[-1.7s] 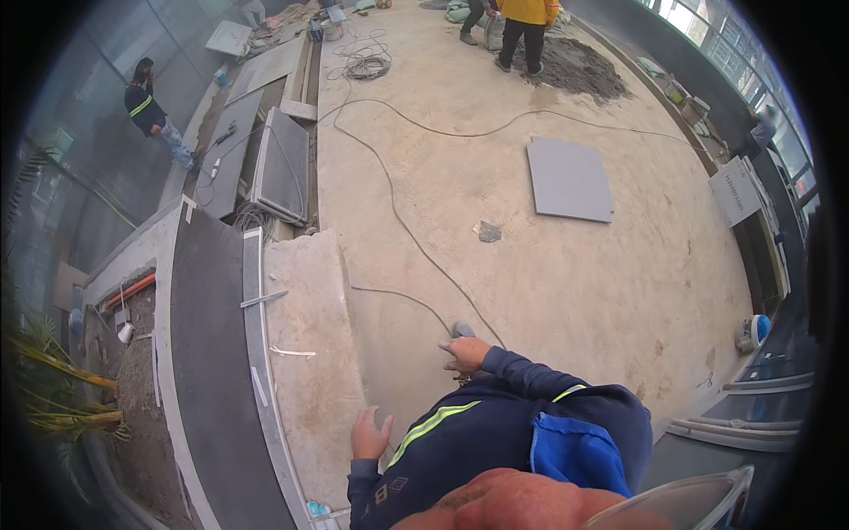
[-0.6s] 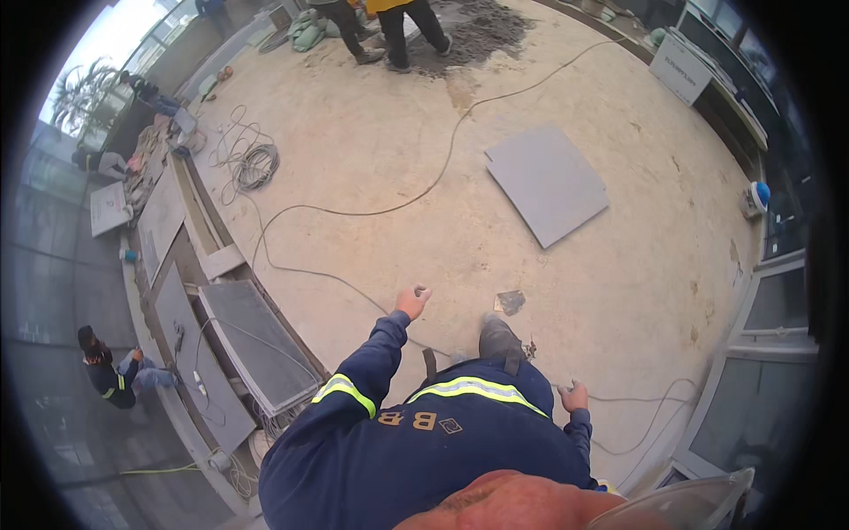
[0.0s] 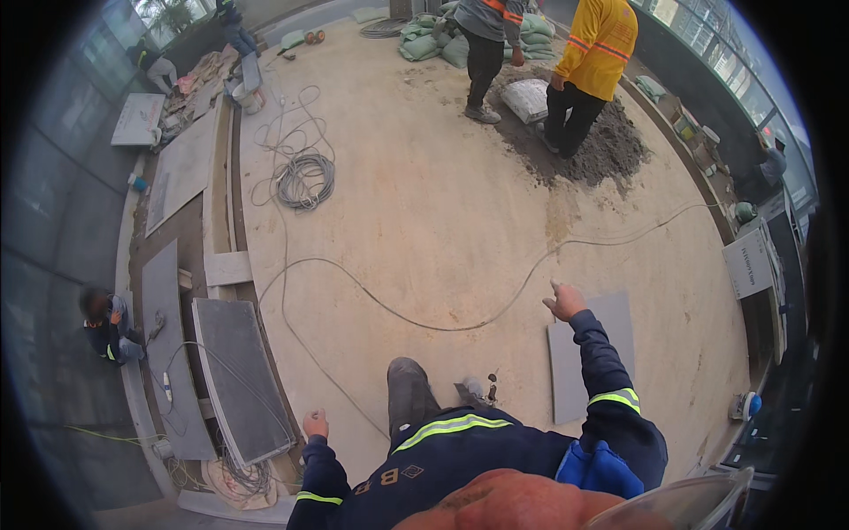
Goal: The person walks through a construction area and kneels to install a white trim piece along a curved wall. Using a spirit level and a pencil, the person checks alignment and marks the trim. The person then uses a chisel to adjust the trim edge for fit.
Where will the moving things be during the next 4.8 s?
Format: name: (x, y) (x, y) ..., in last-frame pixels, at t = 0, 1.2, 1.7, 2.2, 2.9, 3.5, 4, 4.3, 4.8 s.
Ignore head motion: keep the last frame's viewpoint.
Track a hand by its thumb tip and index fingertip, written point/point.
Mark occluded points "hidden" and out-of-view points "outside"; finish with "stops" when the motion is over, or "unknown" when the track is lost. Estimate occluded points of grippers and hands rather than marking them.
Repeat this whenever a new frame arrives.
left hand: (321, 408)/(318, 412) (299, 130)/(297, 137) (286, 59)/(283, 63) (304, 39)/(301, 45) (300, 9)/(297, 12) (311, 11)/(309, 14) outside outside outside
right hand: (541, 301)/(550, 282) (340, 40)/(345, 38) (342, 21)/(349, 21) outside outside outside outside outside outside

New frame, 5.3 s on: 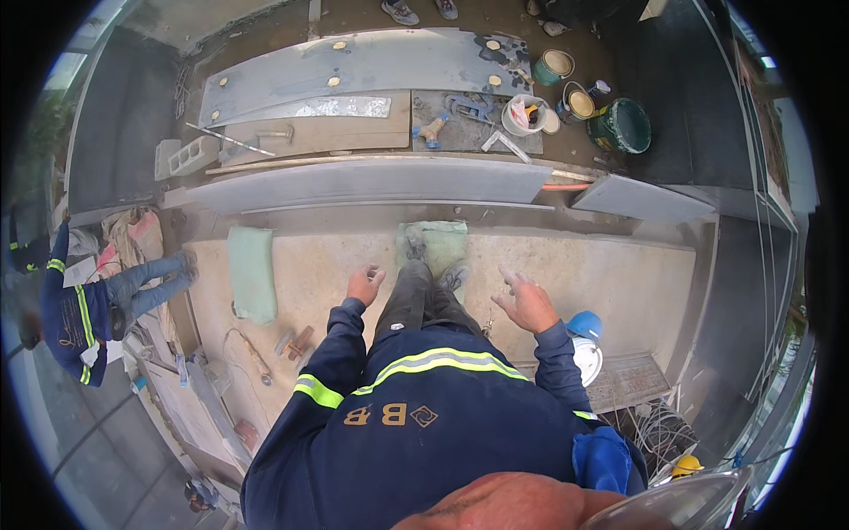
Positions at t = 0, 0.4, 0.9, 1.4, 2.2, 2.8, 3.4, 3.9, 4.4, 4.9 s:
left hand: (382, 273)/(374, 268) (364, 341)/(355, 340) (402, 167)/(392, 159) (324, 259)/(309, 252) (368, 119)/(366, 121) (350, 345)/(338, 350) (383, 82)/(406, 78) (322, 329)/(314, 337) (379, 151)/(383, 152) outside
right hand: (498, 298)/(506, 268) (512, 348)/(523, 348) (467, 178)/(464, 183) (464, 174)/(461, 159) (433, 82)/(439, 84) (541, 307)/(552, 307) (419, 84)/(412, 90) (576, 297)/(576, 303) (423, 146)/(431, 148) (504, 246)/(514, 240)

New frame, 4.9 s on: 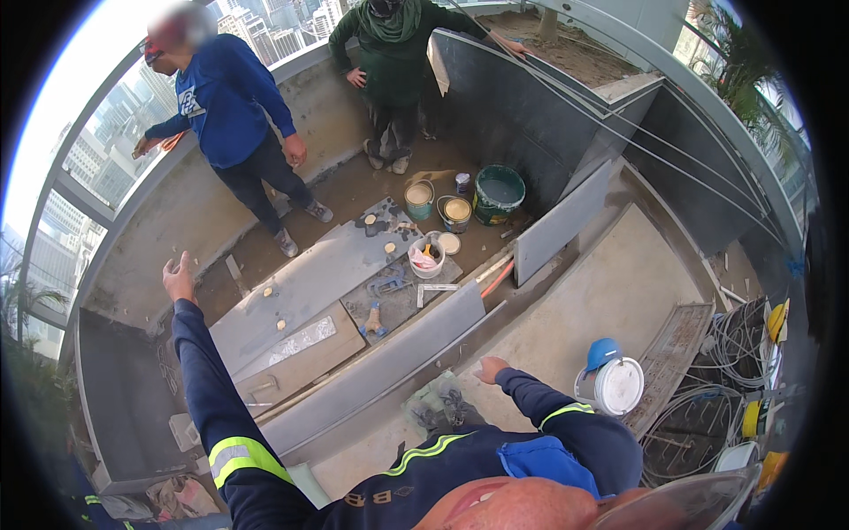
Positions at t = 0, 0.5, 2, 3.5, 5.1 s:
orange spirit level: (172, 139) (172, 139) outside hidden hidden
left hand: (185, 252)/(172, 259) (197, 202)/(173, 236) outside unknown
right hand: (475, 374)/(482, 364) (550, 434)/(553, 437) outside outside unknown

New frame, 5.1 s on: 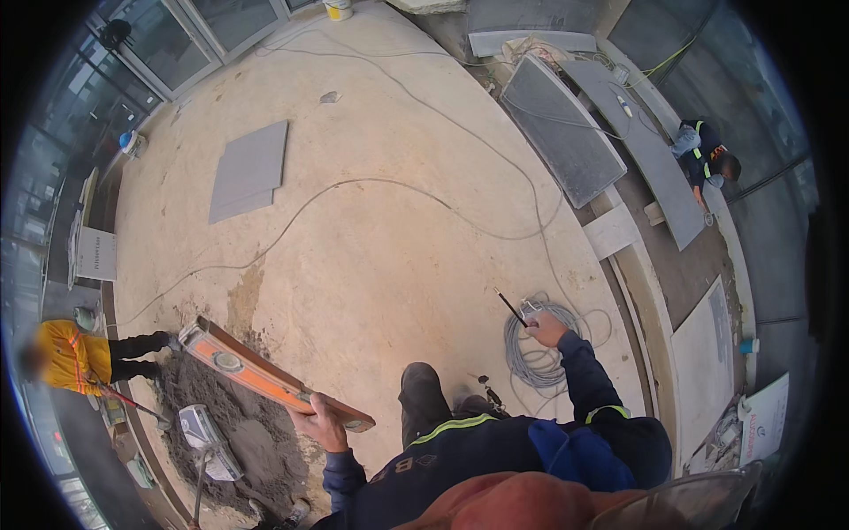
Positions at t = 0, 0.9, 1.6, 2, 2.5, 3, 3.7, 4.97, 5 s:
orange spirit level: (275, 382) outside outside outside outside outside outside outside outside
black pencil: (513, 311) outside outside outside outside outside outside hidden hidden
left hand: (311, 395)/(304, 390) outside outside outside outside outside outside outside outside
right hand: (526, 332)/(527, 329) outside outside outside outside outside outside outside outside

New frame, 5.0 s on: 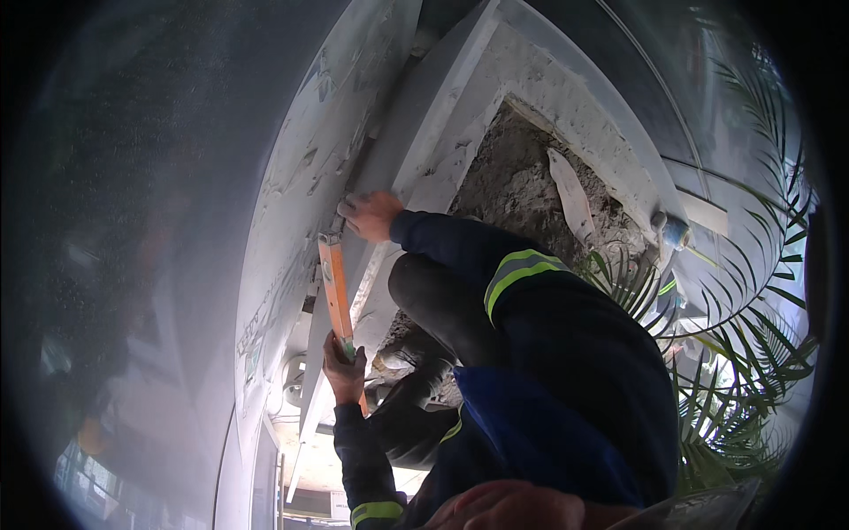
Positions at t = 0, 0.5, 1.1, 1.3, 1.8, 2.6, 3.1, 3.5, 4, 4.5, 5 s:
orange spirit level: (341, 325) (345, 300) (381, 244) (378, 238) stops
black pencil: hidden (390, 152) (440, 149) (429, 145) (424, 145) (447, 131) (446, 122) (448, 119) stops
long white trim strip: (369, 272) (369, 272) (369, 272) (369, 272) (369, 272) (368, 290) (368, 283) stops
left hand: (359, 354)/(331, 332) (350, 324)/(338, 307) (381, 264)/(374, 250) (378, 258)/(371, 247) (362, 308)/(364, 297) (351, 303)/(350, 281) (355, 326)/(358, 287) (354, 300)/(349, 278) (352, 300)/(344, 271) stops
right hand: (346, 221)/(342, 210) (367, 162)/(361, 155) (423, 169)/(423, 164) (413, 168)/(414, 165) (408, 167)/(414, 160) (438, 132)/(429, 132) (439, 110)/(426, 116) stops

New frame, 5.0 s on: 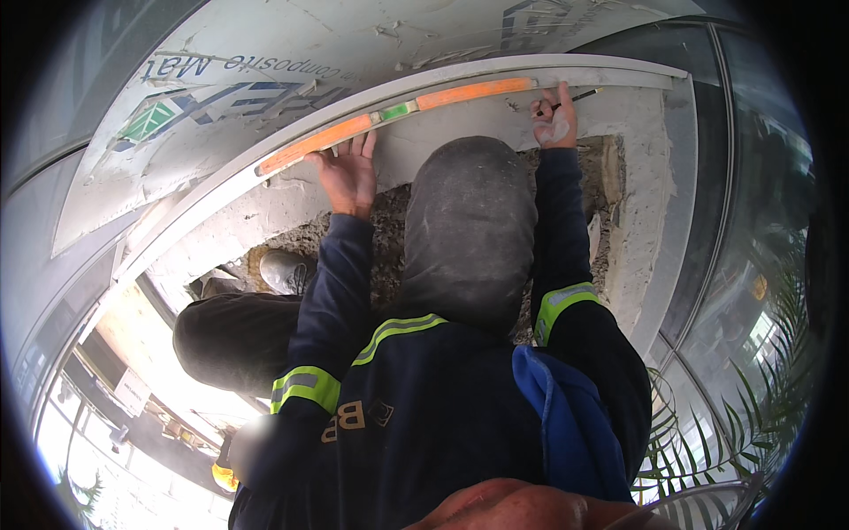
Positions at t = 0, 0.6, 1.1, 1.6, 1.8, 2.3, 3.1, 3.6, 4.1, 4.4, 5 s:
orange spirit level: (394, 113) (386, 115) (357, 118) (343, 121) (342, 122) (336, 126) (334, 129) (358, 125) (370, 123) (369, 123) (361, 122)
black pencil: (566, 102) (602, 128) (620, 143) (638, 105) (644, 103) (645, 95) (625, 92) (589, 101) (574, 105) (608, 101) (585, 103)
long white trim strip: (361, 115) (367, 113) (337, 118) (331, 116) (331, 116) (326, 118) (322, 124) (344, 123) (355, 121) (353, 122) (345, 120)
left hand: (300, 153)/(323, 121) (299, 150)/(325, 118) (292, 153)/(315, 130) (286, 153)/(304, 128) (285, 155)/(303, 129) (282, 157)/(300, 132) (280, 163)/(299, 138) (292, 154)/(315, 130) stops
right hand: (564, 85)/(551, 84) (599, 127)/(594, 126) (627, 150)/(629, 139) (631, 112)/(635, 114) (636, 107)/(638, 109) (641, 97)/(643, 95) (618, 92)/(624, 92) (585, 101)/(591, 98) (571, 106)/(577, 103) (602, 101)/(606, 101) (581, 101)/(587, 95)

